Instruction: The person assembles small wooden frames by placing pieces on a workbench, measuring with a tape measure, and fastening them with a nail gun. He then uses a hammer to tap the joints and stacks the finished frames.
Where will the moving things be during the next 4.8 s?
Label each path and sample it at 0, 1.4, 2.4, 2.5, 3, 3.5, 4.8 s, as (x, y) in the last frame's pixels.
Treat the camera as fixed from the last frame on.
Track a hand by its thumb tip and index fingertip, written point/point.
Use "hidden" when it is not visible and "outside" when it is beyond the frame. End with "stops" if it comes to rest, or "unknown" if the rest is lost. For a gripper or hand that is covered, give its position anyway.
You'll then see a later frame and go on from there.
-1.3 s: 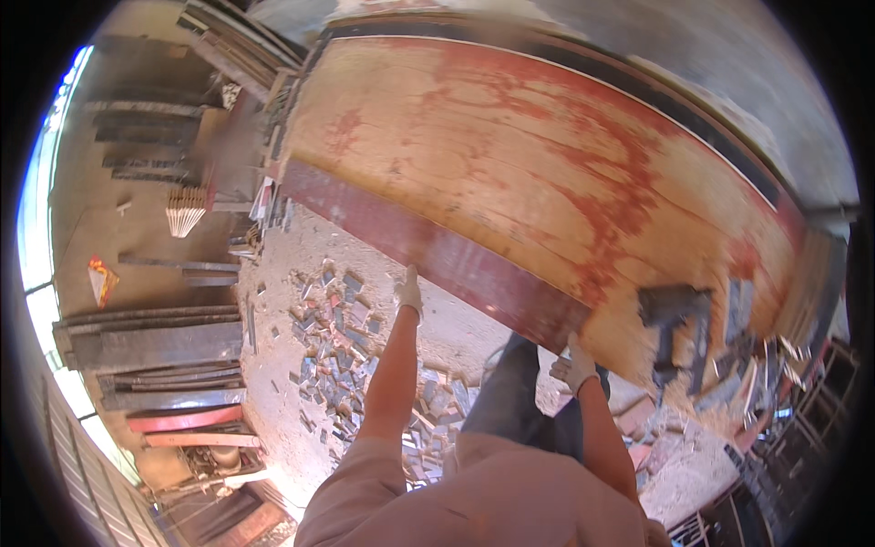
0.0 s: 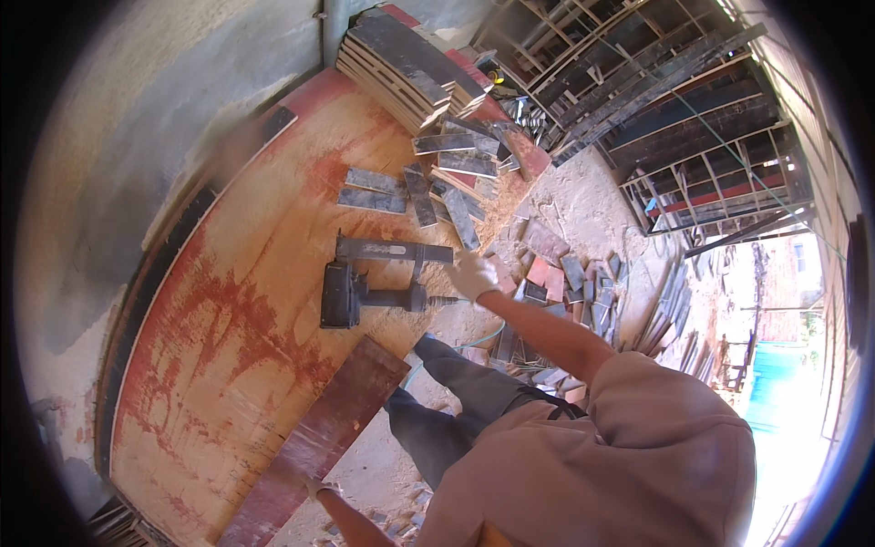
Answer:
bundle of short grey plywood strips: (373, 191) (364, 196) (380, 186) (381, 177) (372, 188) (328, 171) (339, 164)
left hand: (301, 470)/(306, 479) (371, 208)/(345, 229) (368, 181)/(364, 188) (370, 172)/(366, 181) (372, 181)/(349, 203) (343, 179)/(301, 189) (344, 186)/(327, 196)
right hand: (441, 269)/(456, 259) (381, 204)/(384, 190) (391, 220)/(380, 213) (392, 218)/(380, 208) (421, 178)/(421, 156) (474, 180)/(465, 163) (355, 196)/(366, 184)

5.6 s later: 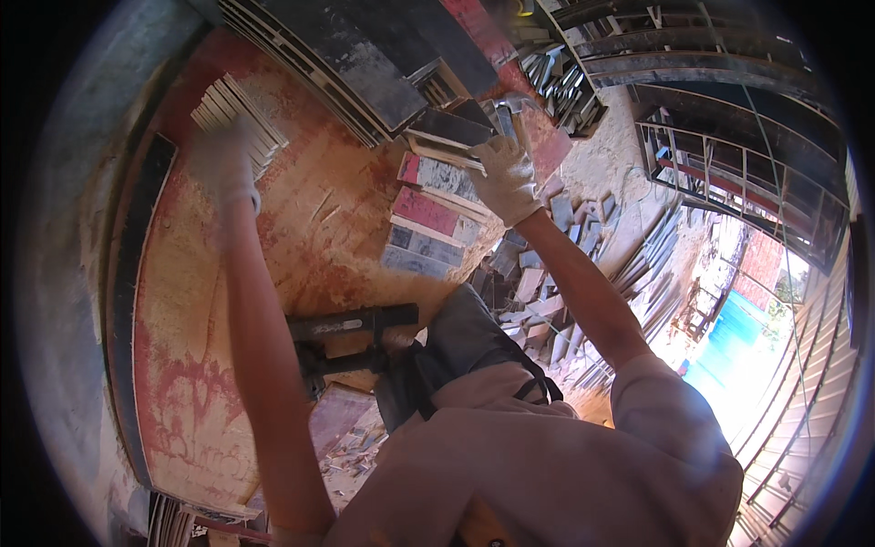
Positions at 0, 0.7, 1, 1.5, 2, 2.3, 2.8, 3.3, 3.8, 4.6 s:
small bunch of dark plywood strips: (451, 139) (316, 224) (194, 156) (207, 144) stops
black and red plywood strips: hidden hidden (456, 111) (492, 130) (428, 213) (401, 230) (266, 99) (277, 89) stops
small bunch of grey plywood strips: (421, 256) (421, 256) (421, 256) (421, 256) (421, 256) (421, 256) (421, 256) (421, 250) (421, 270) (209, 198)
left hand: (249, 112)/(205, 144) (321, 199)/(315, 214) (198, 133)/(189, 162) (200, 175)/(184, 192) (384, 250)/(363, 245) (410, 248)/(383, 238) (273, 104)/(221, 136) (389, 253)/(391, 252) (399, 244)/(380, 248) (182, 167)/(185, 183)
right hand: (470, 171)/(470, 147) (408, 229)/(410, 192) (462, 148)/(466, 118) (496, 161)/(514, 137) (454, 239)/(456, 214) (424, 265)/(431, 234) (446, 268)/(448, 244) (435, 263)/(429, 243) (437, 269)/(442, 239) (439, 251)/(443, 227)

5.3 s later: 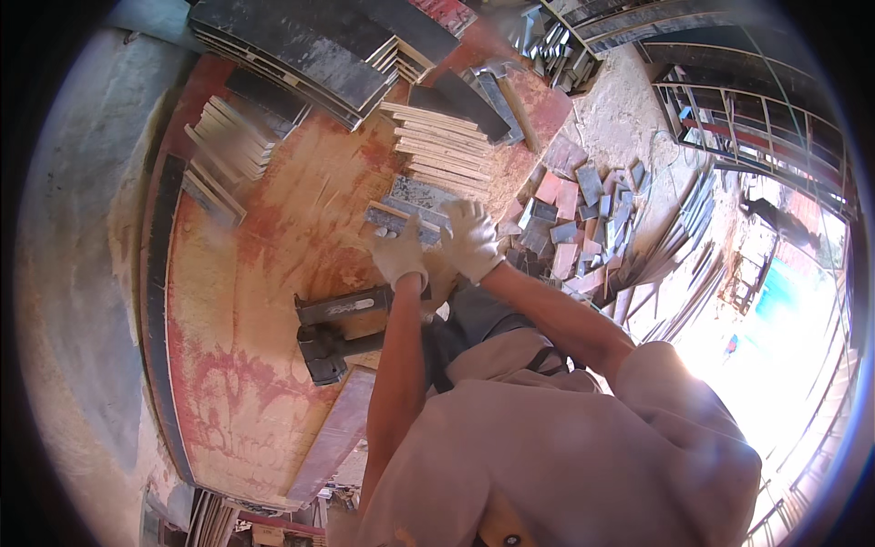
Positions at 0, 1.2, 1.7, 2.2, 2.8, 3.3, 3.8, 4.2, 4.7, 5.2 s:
mottled grey plywood strip: (427, 197) (359, 236) (324, 247) (228, 198) stops
pair of dark plywood strips: (403, 223) (328, 249) (297, 277) (292, 306) (365, 238) (333, 219) (252, 117) (252, 117) (252, 117) hidden
small bunch of plywood strips: hidden hidden hidden hidden hidden hidden (437, 166) (433, 183) (295, 189) (265, 82)
thick bundle of plywood strips: (442, 144) (442, 144) (442, 144) (442, 144) (442, 144) (442, 144) (442, 144) (442, 144) (442, 144) (428, 131)
left hand: (416, 217)/(379, 226) (357, 244)/(346, 240) (307, 267)/(315, 256) (295, 286)/(309, 297) (389, 228)/(380, 232) (344, 201)/(351, 215) (299, 172)/(283, 180) (425, 209)/(400, 208) (294, 161)/(292, 173) (391, 182)/(394, 203)
right hand: (440, 233)/(440, 209) (376, 266)/(373, 224) (337, 273)/(328, 229) (343, 223)/(345, 183) (468, 194)/(465, 185) (428, 222)/(427, 214) (462, 197)/(463, 171) (453, 199)/(461, 184) (452, 205)/(460, 188) (443, 156)/(447, 110)

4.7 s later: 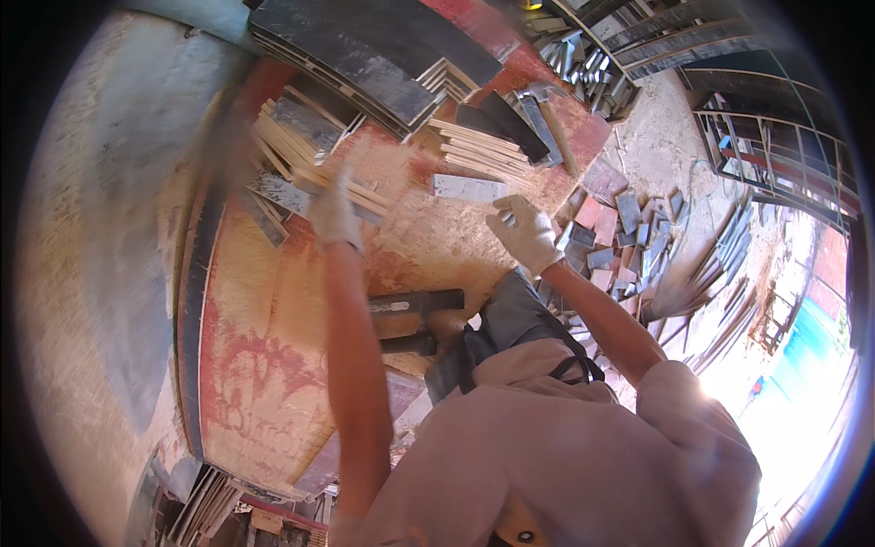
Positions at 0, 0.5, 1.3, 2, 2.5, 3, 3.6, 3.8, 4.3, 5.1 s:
small bunch of plywood strips: (344, 193) (321, 92) (321, 92) (321, 92) (321, 92) (321, 92) (321, 92) (321, 92) hidden hidden
thick bundle of plywood strips: (481, 152) (471, 149) (490, 175) (468, 204) (476, 226) (469, 244) (416, 293) (398, 327) (382, 446) (386, 546)
bundle of black plywood strips: (509, 126) (509, 126) (509, 126) (509, 126) (509, 126) (509, 126) (481, 132) (472, 143) (409, 301) (350, 544)
left hand: (344, 167)/(342, 178) (434, 195)/(436, 214) (453, 175)/(441, 198) (453, 195)/(453, 189) (412, 216)/(448, 198) (432, 252)/(451, 219) (377, 311)/(399, 261) (364, 360)/(388, 283) (369, 469)/(357, 405) outside/(366, 537)
right hand: (490, 220)/(499, 205) (485, 173)/(490, 130) (506, 212)/(512, 165) (463, 245)/(481, 190) (474, 227)/(477, 206) (478, 176)/(503, 170) (486, 151)/(479, 119) (487, 160)/(480, 129) (409, 327)/(396, 268) (334, 545)/(341, 538)

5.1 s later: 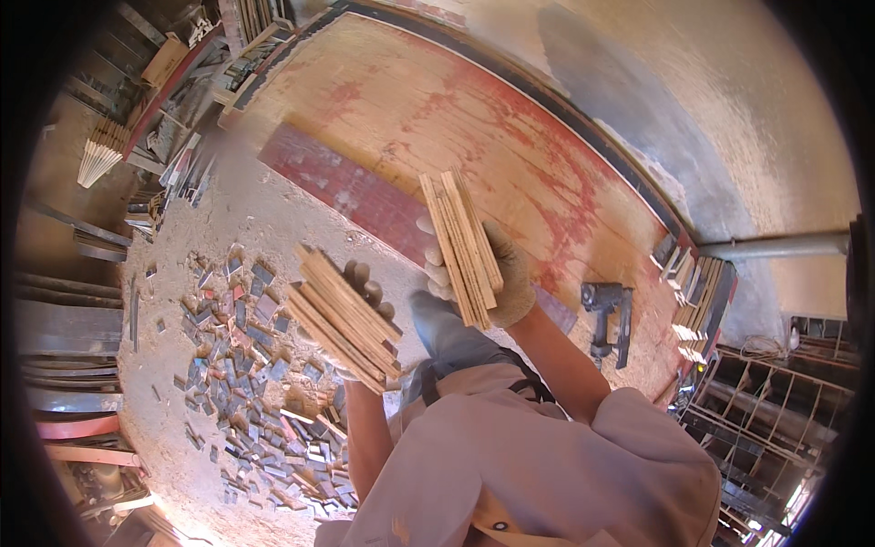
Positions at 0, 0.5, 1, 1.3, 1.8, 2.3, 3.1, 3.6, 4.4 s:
thick bundle of plywood strips: (343, 317) (191, 242) (174, 155) (167, 127) (181, 109) (245, 60) (263, 46) stops
bundle of black plywood strips: (461, 249) (353, 107) (309, 84) (287, 35) (277, 28) stops
left hand: (302, 329)/(345, 265) (167, 253)/(202, 214) (154, 157)/(186, 144) (150, 130)/(178, 125) (165, 112)/(190, 110) (226, 69)/(244, 75) (179, 158)/(184, 171) (203, 130)/(201, 136) (231, 128)/(220, 134)
right hand: (497, 218)/(427, 221) (335, 130)/(345, 108) (305, 100)/(324, 83) (290, 48)/(295, 27) (248, 51)/(268, 38) (239, 73)/(251, 54) (264, 51)/(266, 43) (215, 87)/(219, 88) (255, 79)/(265, 78)

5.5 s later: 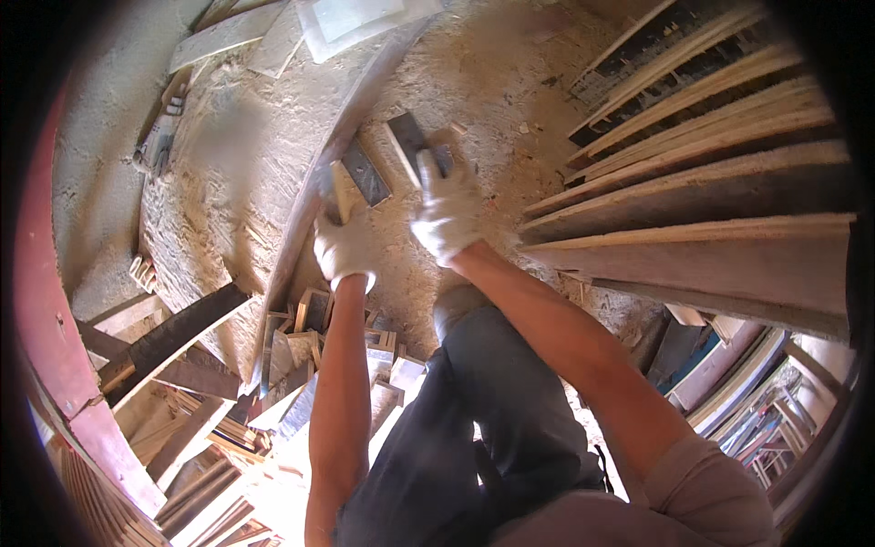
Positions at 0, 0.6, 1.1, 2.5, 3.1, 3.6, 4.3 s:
few dusty dark plywood offcuts: (350, 185) (387, 253) hidden hidden hidden hidden hidden
few black plywood offcuts: (418, 153) (507, 243) hidden hidden hidden hidden hidden
left hand: (361, 200)/(336, 213) (403, 291)/(431, 273) unknown
right hand: (424, 206)/(431, 155) (511, 272)/(497, 230) unknown

